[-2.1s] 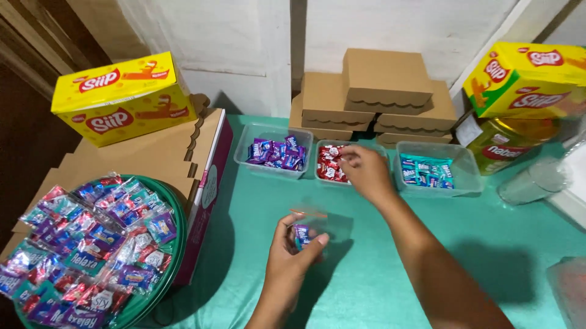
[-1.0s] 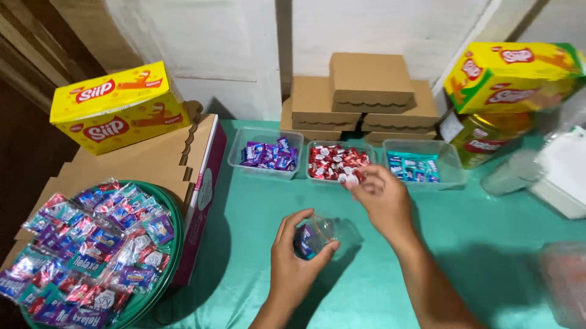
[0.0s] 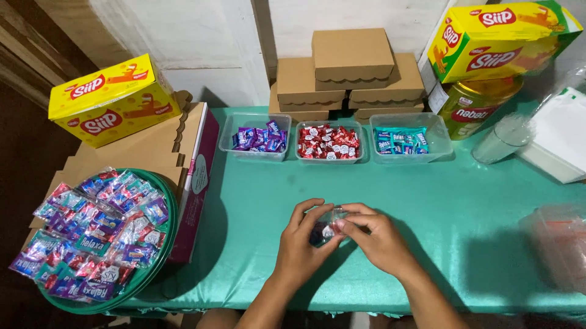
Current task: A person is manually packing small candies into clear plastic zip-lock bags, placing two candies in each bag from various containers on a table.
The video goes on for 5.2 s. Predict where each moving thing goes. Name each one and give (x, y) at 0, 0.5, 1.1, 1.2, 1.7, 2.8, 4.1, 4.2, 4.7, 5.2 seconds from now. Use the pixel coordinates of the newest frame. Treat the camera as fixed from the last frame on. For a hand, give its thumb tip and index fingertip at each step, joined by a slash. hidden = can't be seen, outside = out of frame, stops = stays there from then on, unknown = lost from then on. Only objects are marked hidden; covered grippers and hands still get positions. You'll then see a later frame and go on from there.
clear zip-lock bag with candies: (325, 228) (324, 229) (329, 220) (328, 219) (334, 219) (323, 215) (333, 212) stops
red and white wrapped candy: (332, 228) (332, 225) (332, 222) (331, 222) (336, 222) (331, 216) (342, 212) (341, 213) (339, 211) (336, 212)
left hand: (342, 237)/(331, 207) (337, 240)/(329, 206) (314, 220)/(306, 196) (313, 220)/(308, 197) (322, 221)/(325, 212) (316, 216)/(322, 210) (324, 223)/(315, 209) (325, 225)/(326, 214) (319, 224)/(327, 210) (317, 223)/(325, 209)
right hand: (342, 226)/(334, 225) (333, 238)/(331, 232) (345, 219)/(339, 218) (341, 225)/(337, 219) (343, 222)/(343, 224) (345, 224)/(352, 197) (348, 217)/(354, 206) (348, 218)/(353, 212) (347, 229)/(341, 209) (350, 229)/(341, 209)

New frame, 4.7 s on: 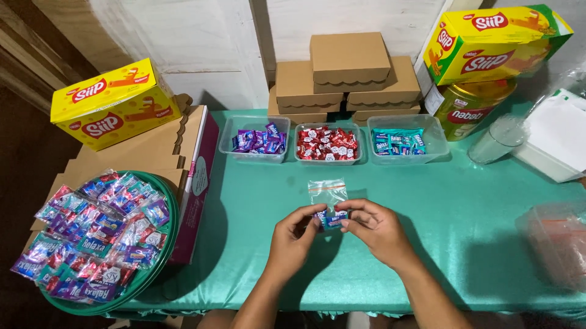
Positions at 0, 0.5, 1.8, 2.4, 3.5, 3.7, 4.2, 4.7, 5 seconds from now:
clear zip-lock bag with candies: (330, 210) (330, 214) (331, 208) (321, 234) (334, 248) (333, 248) (333, 229) stops
red and white wrapped candy: (338, 209) (335, 210) (342, 205) (329, 230) (339, 240) (339, 239) (341, 234) (342, 229) (343, 226)
left hand: (318, 222)/(326, 208) (316, 222)/(324, 207) (327, 229)/(331, 211) (318, 221)/(326, 208) (335, 235)/(337, 210) (333, 237)/(333, 205) (325, 227)/(320, 203) (324, 224)/(315, 198) (316, 217)/(311, 199)
right hand: (345, 227)/(340, 207) (349, 227)/(339, 207) (336, 225)/(331, 214) (325, 242)/(318, 230) (342, 223)/(336, 218) (342, 222)/(336, 219) (336, 225)/(330, 223) (341, 221)/(334, 217) (348, 214)/(341, 210)

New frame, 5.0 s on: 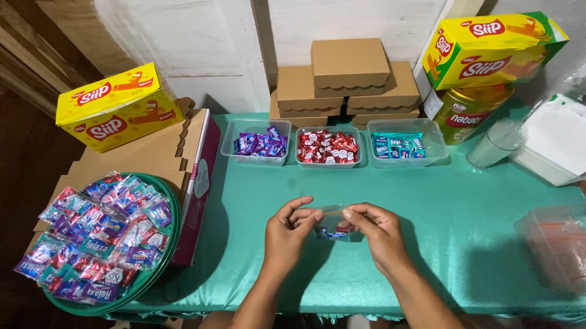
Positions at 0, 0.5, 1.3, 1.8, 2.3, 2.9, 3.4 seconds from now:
clear zip-lock bag with candies: (333, 226) (341, 222) (332, 216) (330, 219) (330, 220) (327, 211) (328, 207)
red and white wrapped candy: (344, 228) (352, 222) (340, 216) (339, 216) (339, 215) (337, 205) (338, 200)
left hand: (317, 219)/(313, 201) (327, 228)/(327, 211) (319, 222)/(318, 208) (319, 223)/(318, 214) (326, 231)/(322, 212) (317, 219)/(320, 211) (318, 217)/(320, 210)
right hand: (349, 216)/(342, 212) (362, 206)/(356, 201) (343, 222)/(341, 212) (341, 224)/(338, 210) (343, 217)/(339, 211) (338, 224)/(340, 209) (344, 220)/(341, 208)

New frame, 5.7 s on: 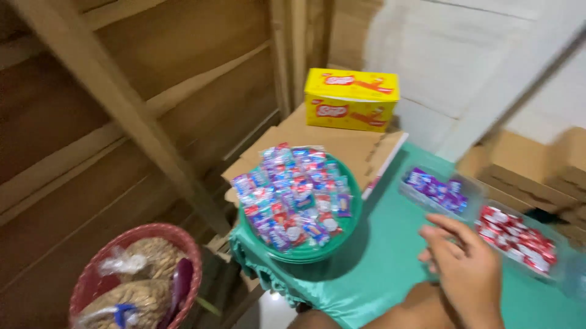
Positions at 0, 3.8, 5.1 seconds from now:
left hand: outside (422, 302)/(422, 299) (500, 322)/(504, 297)
right hand: (431, 240)/(432, 225) outside outside/(522, 325)

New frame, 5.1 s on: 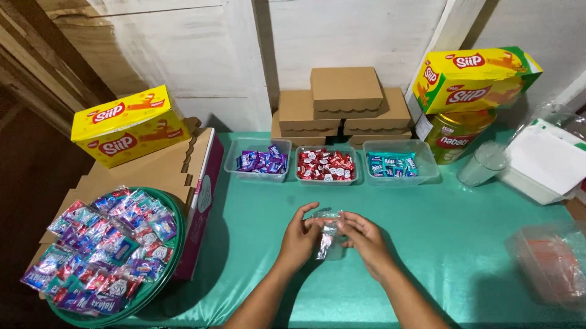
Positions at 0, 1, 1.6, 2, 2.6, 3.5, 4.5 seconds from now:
left hand: (319, 225)/(318, 206) (318, 220)/(321, 216) (327, 227)/(331, 219) (321, 222)/(315, 211) (320, 220)/(326, 221) (327, 228)/(327, 225) (326, 236)/(325, 229)
right hand: (342, 228)/(338, 216) (346, 223)/(346, 218) (332, 235)/(332, 217) (345, 223)/(336, 221) (345, 221)/(339, 221) (333, 229)/(334, 228) (332, 234)/(329, 232)

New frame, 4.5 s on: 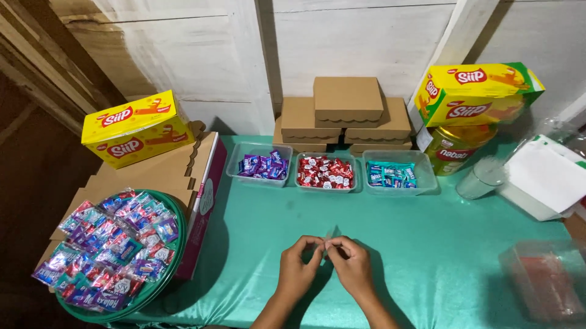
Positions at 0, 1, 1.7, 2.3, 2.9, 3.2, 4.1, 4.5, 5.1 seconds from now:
empty clear zip-lock bag: (329, 240) (321, 237) (322, 229) (321, 239) (317, 232) (330, 246) (322, 236) (315, 247) hidden
left hand: (321, 250)/(320, 243) (314, 243)/(313, 245) (325, 244)/(324, 247) (310, 236)/(315, 233) (305, 230)/(307, 222) (334, 264)/(325, 224) (324, 247)/(318, 227) (323, 256)/(319, 241) (313, 256)/(313, 245)
right hand: (328, 247)/(325, 245) (325, 242)/(323, 237) (329, 242)/(325, 237) (329, 243)/(328, 239) (332, 247)/(333, 232) (329, 250)/(327, 242) (336, 236)/(335, 222) (278, 186)/(269, 171) (258, 170)/(253, 160)

